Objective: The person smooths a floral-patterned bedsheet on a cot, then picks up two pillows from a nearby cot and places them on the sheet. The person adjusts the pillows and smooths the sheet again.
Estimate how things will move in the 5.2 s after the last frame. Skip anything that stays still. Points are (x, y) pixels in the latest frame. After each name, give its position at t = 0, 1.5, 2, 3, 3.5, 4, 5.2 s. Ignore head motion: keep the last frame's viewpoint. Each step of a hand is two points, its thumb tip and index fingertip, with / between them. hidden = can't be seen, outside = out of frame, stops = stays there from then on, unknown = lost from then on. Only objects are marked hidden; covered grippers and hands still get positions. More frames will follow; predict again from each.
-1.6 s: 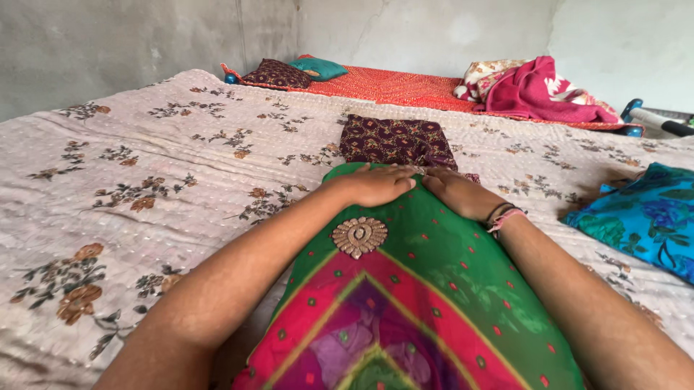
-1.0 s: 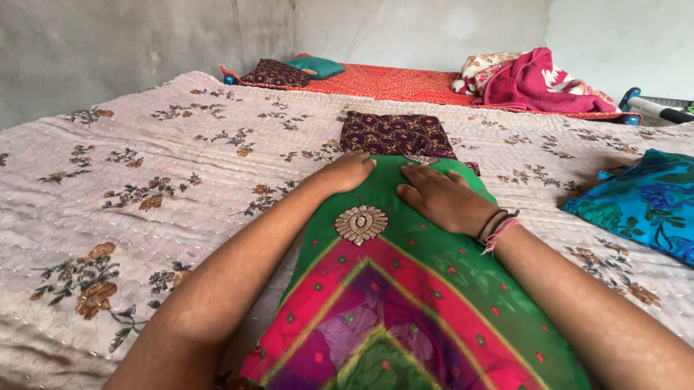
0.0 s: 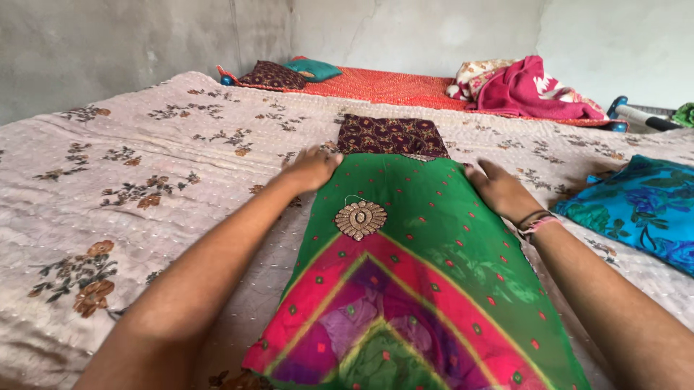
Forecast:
maroon patterned pillowcase: (391, 136) (391, 136) (391, 136) (391, 136) (385, 119) stops
left hand: (347, 153)/(338, 149) (360, 165)/(348, 170) (359, 173)/(358, 171) (346, 145)/(339, 153) (347, 157)/(348, 155) (333, 123)/(336, 125) (336, 146)/(338, 151)
right hand: (468, 171)/(475, 164) (396, 191)/(385, 176) (399, 189)/(391, 180) (471, 159)/(467, 165) (452, 157)/(452, 154) (451, 148)/(449, 147) (454, 162)/(453, 162)

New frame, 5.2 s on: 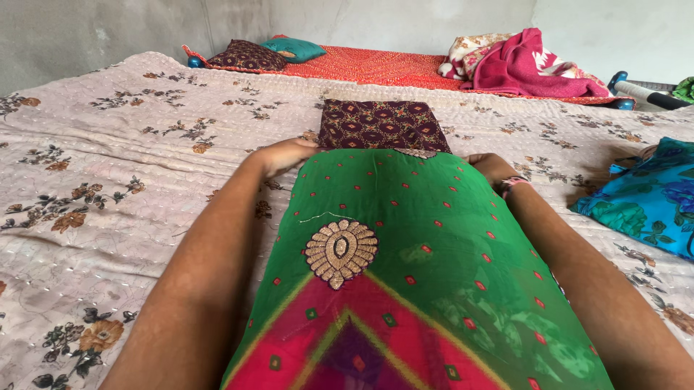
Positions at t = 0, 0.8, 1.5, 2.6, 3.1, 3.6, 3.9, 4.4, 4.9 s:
green and pink patterned pillow: (401, 292) (401, 292) (401, 292) (405, 276) (398, 289) (420, 287) (408, 288) stops
maroon patterned pillowcase: (382, 127) (367, 128) (393, 128) (373, 128) (413, 131) (526, 113) (438, 136) (461, 125) (438, 127)
left hand: (320, 154)/(323, 159) (310, 165)/(317, 162) (377, 133)/(382, 136) (358, 134)/(351, 144) (344, 109)/(345, 118) (348, 99)/(349, 91) (373, 149)/(368, 134) (422, 122)/(416, 121) (399, 123)/(396, 128)
right hand: (457, 170)/(455, 170) (470, 160)/(468, 156) (462, 156)/(466, 158) (463, 161)/(467, 156) (476, 157)/(466, 162) (518, 130)/(523, 120) (489, 128)/(482, 134) (457, 118)/(458, 124) (447, 136)/(456, 131)

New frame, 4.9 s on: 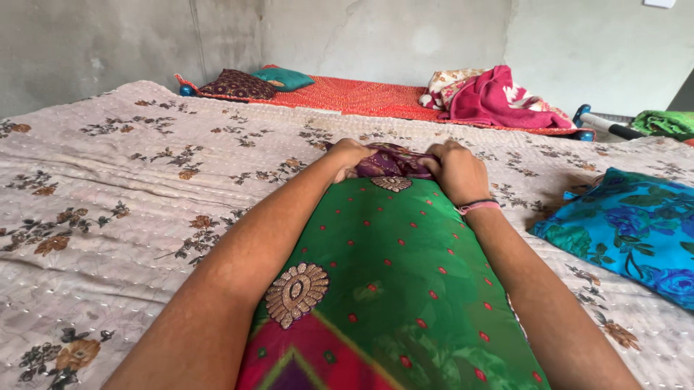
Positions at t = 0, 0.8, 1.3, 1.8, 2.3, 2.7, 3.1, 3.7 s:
maroon patterned pillowcase: (395, 163) (377, 158) (373, 160) (390, 158) (381, 150) (388, 154) (391, 150) (382, 160)
left hand: (376, 148)/(374, 152) (302, 141)/(306, 125) (305, 130)/(317, 134) (321, 134)/(326, 147) (318, 110)/(324, 122) (325, 117)/(327, 100) (325, 124)/(324, 118) (309, 175)/(317, 165)
right hand: (421, 161)/(430, 157) (451, 153)/(455, 149) (450, 163)/(434, 169) (468, 164)/(475, 165) (456, 160)/(458, 163) (476, 151)/(468, 154) (473, 134)/(461, 143) (449, 193)/(448, 188)

